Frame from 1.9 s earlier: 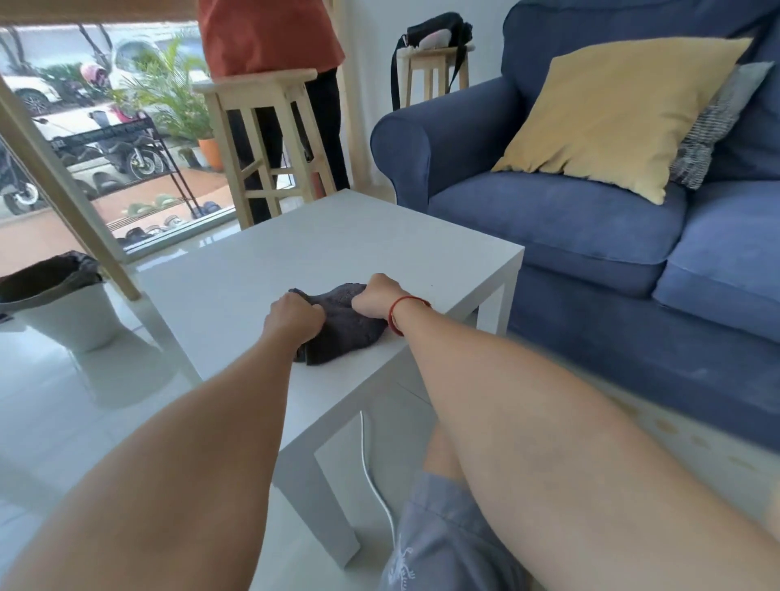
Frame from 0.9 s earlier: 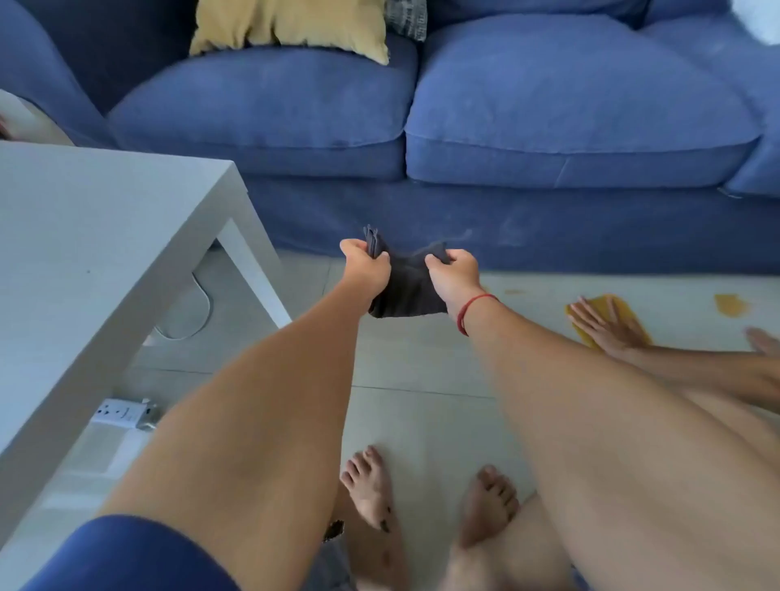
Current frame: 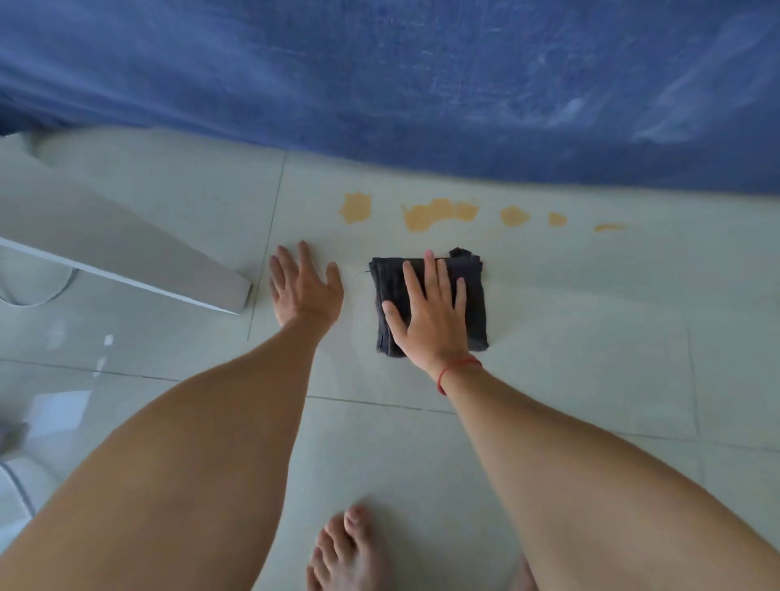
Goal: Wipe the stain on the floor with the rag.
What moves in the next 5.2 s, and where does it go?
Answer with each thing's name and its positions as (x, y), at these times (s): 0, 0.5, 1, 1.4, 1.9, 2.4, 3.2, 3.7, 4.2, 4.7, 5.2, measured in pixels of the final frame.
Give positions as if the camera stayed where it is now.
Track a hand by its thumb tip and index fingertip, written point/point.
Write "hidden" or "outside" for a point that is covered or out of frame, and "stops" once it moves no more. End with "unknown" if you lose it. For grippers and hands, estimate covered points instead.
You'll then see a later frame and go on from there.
dark gray rag: (428, 305) (439, 285) (411, 270) (476, 254) (430, 286) (430, 219) (398, 218) (456, 246) (368, 245) (395, 225) (399, 236)
left hand: (329, 262)/(296, 239) (325, 260)/(293, 234) (324, 259)/(293, 232) (322, 260)/(292, 234) (322, 261)/(292, 235) (321, 260)/(291, 233) (294, 260)/(273, 230) stops
right hand: (390, 302)/(410, 269) (417, 273)/(426, 246) (372, 271)/(385, 239) (439, 242)/(454, 215) (395, 292)/(400, 262) (385, 212)/(400, 183) (356, 208)/(367, 183) (419, 242)/(429, 213) (336, 261)/(332, 237) (352, 225)/(360, 195) (370, 242)/(367, 214)

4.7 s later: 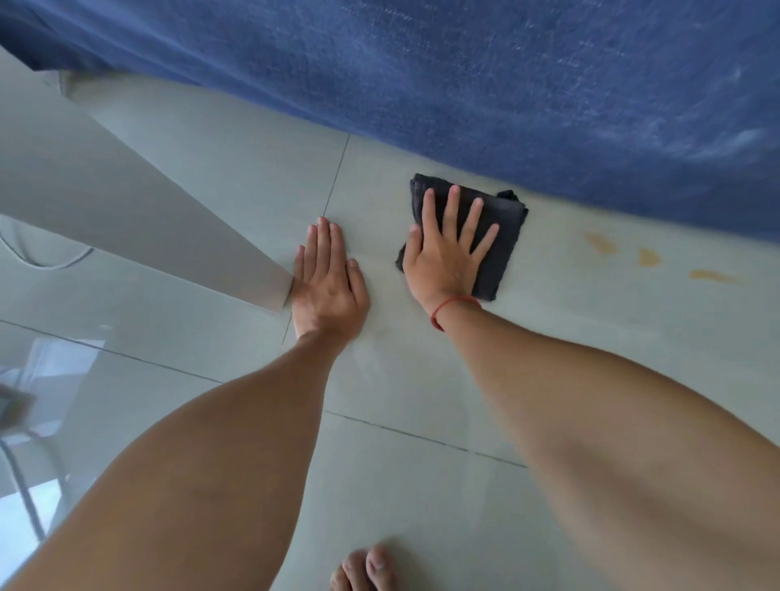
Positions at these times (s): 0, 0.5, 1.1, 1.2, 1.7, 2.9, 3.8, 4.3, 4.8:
dark gray rag: (464, 236) (468, 251) (453, 254) (497, 254) (460, 268) (709, 325) (745, 285) (599, 324) (552, 262)
left hand: (344, 262)/(326, 225) (344, 262)/(326, 226) (346, 262)/(327, 226) (345, 263)/(327, 226) (348, 262)/(329, 224) (509, 253)/(491, 208) (509, 253)/(492, 208) (486, 248)/(468, 202) (467, 268)/(445, 223)
right hand: (417, 231)/(430, 196) (436, 254)/(435, 220) (429, 273)/(415, 244) (467, 259)/(463, 227) (429, 283)/(424, 248) (679, 310)/(696, 285) (713, 257)/(732, 232) (568, 335)/(561, 304) (512, 246)/(525, 215)

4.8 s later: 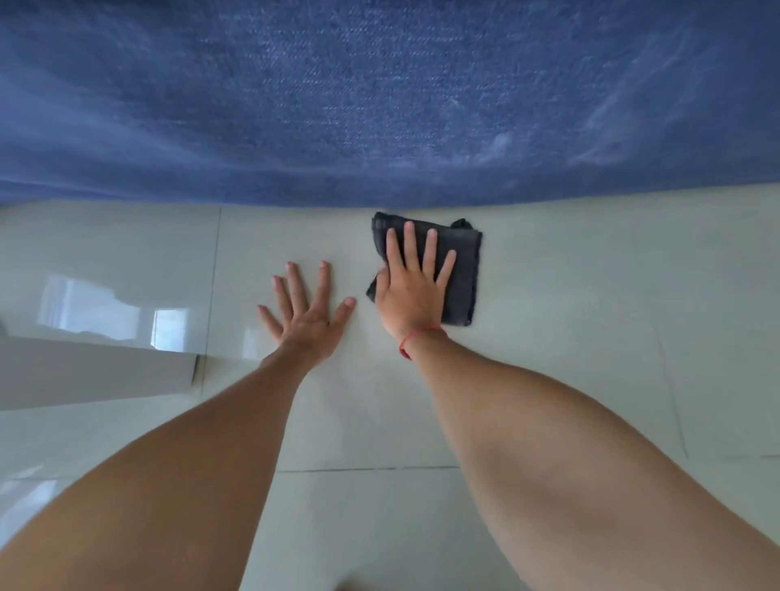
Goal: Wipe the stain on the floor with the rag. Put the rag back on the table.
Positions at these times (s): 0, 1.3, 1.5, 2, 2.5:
dark gray rag: (427, 271) (413, 299) (417, 313) (400, 394) hidden
left hand: (352, 298)/(323, 263) (400, 289)/(355, 279) (403, 307)/(363, 295) (364, 378)/(335, 371) unknown
right hand: (386, 267)/(393, 235) (430, 283)/(460, 284) (432, 305)/(456, 299) (430, 386)/(445, 365) unknown

